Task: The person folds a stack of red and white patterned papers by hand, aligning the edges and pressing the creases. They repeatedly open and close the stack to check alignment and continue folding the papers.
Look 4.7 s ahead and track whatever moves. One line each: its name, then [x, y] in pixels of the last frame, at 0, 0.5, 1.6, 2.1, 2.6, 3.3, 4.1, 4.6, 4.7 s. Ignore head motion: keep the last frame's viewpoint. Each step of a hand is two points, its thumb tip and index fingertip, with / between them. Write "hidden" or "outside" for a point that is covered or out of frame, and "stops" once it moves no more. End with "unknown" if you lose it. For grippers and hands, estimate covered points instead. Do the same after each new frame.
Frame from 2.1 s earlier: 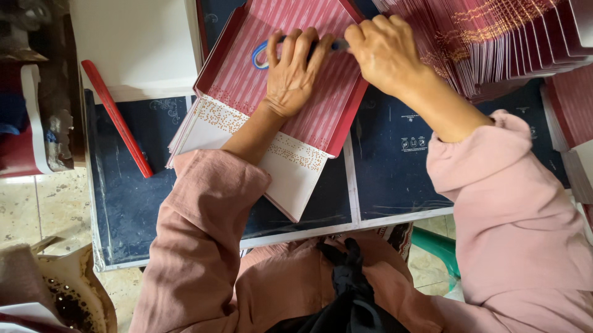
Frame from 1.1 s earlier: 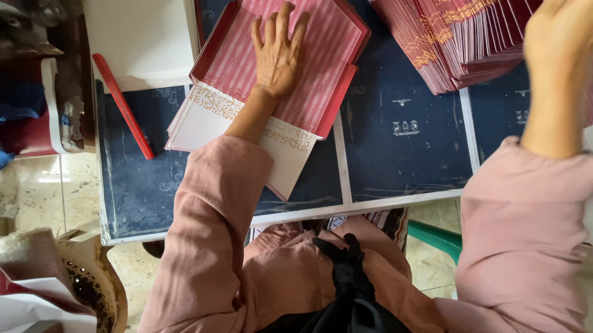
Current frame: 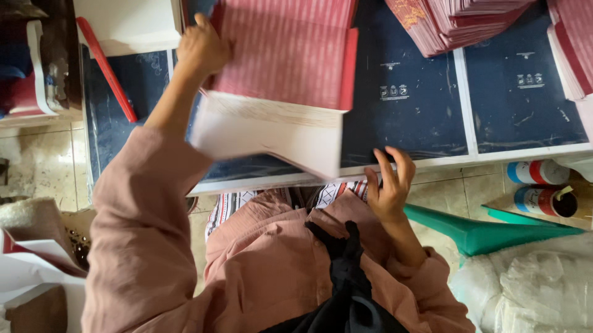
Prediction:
stack of red and white patterned papers: [276, 79] hidden [369, 107] [366, 143] [330, 93] [271, 209] [280, 185] stops
right hand: [372, 168]/[379, 151] [446, 192]/[417, 162] [461, 168]/[484, 126] [412, 161]/[425, 140] [355, 142]/[375, 117] [343, 174]/[337, 164] [350, 205]/[356, 189] [521, 200]/[439, 162] [520, 200]/[441, 162]

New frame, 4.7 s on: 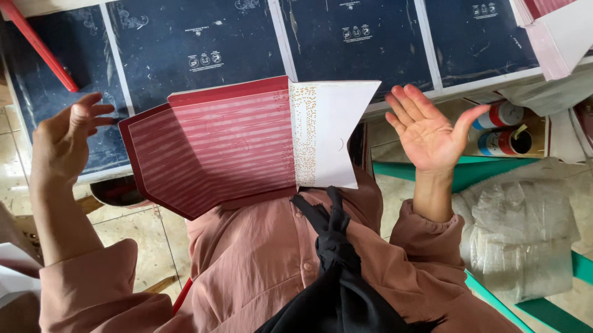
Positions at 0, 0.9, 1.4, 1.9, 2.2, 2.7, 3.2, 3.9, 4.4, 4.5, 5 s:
left hand: [82, 106]/[104, 100] [78, 97]/[88, 87] [79, 95]/[88, 88] [74, 99]/[88, 91] [75, 99]/[88, 90] [75, 104]/[86, 93] [37, 102]/[45, 83] [211, 157]/[200, 137] [230, 132]/[219, 126] [229, 132]/[223, 130] [235, 152]/[214, 124]
right hand: [485, 114]/[409, 90] [427, 91]/[415, 78] [415, 91]/[412, 86] [434, 78]/[425, 78] [320, 186]/[320, 167] outside/[223, 319] [240, 96]/[243, 85] [266, 124]/[266, 117] [276, 118]/[270, 113] [275, 121]/[272, 118] [262, 122]/[269, 119]

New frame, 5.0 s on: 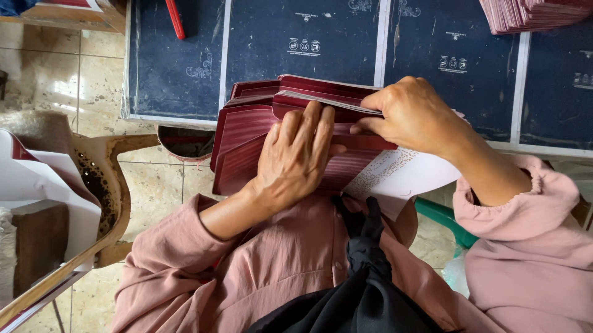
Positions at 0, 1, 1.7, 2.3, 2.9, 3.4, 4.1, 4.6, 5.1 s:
left hand: [342, 143]/[329, 111] [342, 151]/[325, 142] [340, 145]/[322, 122] [361, 158]/[328, 113] [362, 160]/[324, 127] [361, 163]/[322, 128] [361, 168]/[321, 143] [360, 169]/[324, 139] [359, 169]/[322, 138]
right hand: [356, 122]/[362, 121] [356, 120]/[361, 122] [354, 120]/[354, 124] [351, 121]/[351, 123] [343, 122]/[340, 124] [342, 121]/[335, 124] [340, 119]/[340, 118] stops

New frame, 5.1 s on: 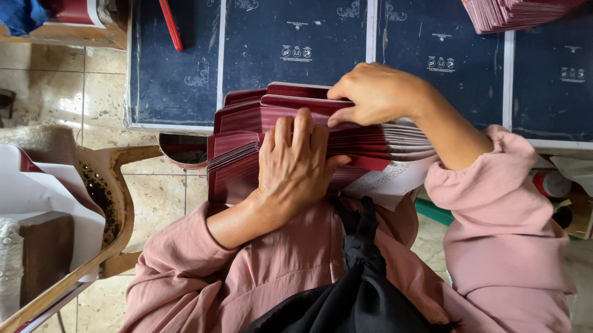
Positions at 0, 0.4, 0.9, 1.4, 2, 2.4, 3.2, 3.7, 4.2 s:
left hand: [350, 162]/[314, 134] [354, 159]/[322, 126] [352, 153]/[315, 129] [350, 155]/[317, 112] [347, 154]/[318, 120] [362, 167]/[310, 136] [362, 161]/[312, 120] [362, 161]/[314, 118] [362, 162]/[316, 115]
right hand: [331, 118]/[330, 117] [332, 118]/[355, 110] [333, 132]/[349, 128] [330, 107]/[351, 119] [325, 121]/[353, 111] [331, 126]/[348, 128] [327, 125]/[343, 123] [328, 122]/[347, 120] [327, 126]/[345, 119]

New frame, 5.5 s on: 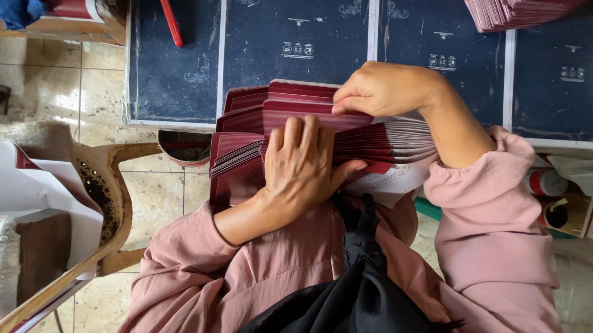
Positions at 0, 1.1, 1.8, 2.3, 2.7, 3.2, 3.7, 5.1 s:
left hand: [367, 162]/[319, 138] [369, 164]/[321, 130] [368, 165]/[338, 121] [368, 165]/[327, 118] [366, 162]/[325, 137] [366, 168]/[326, 129] [367, 163]/[319, 135] [369, 178]/[333, 139]
right hand: [335, 113]/[348, 118] [332, 121]/[356, 113] [341, 114]/[331, 120] [346, 120]/[334, 125] [334, 118]/[340, 117] [331, 117]/[356, 112] [335, 121]/[332, 128] [334, 122]/[361, 112]

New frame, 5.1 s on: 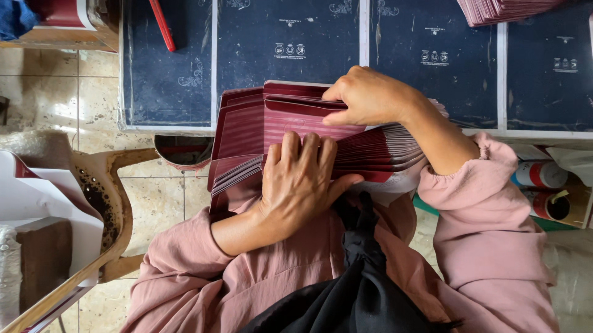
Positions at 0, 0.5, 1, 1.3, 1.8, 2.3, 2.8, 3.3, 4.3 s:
left hand: [363, 175]/[325, 137] [366, 167]/[318, 139] [366, 168]/[317, 141] [365, 166]/[316, 119] [364, 168]/[318, 122] [364, 161]/[317, 135] [385, 163]/[335, 120] [374, 201]/[325, 153] [374, 196]/[320, 129]
right hand: [327, 121]/[353, 110] [329, 120]/[343, 123] [326, 122]/[347, 126] [325, 130]/[341, 133] [330, 129]/[333, 135] [345, 99]/[336, 90] [352, 100]/[341, 92] [334, 129]/[352, 124] [335, 134]/[354, 131]

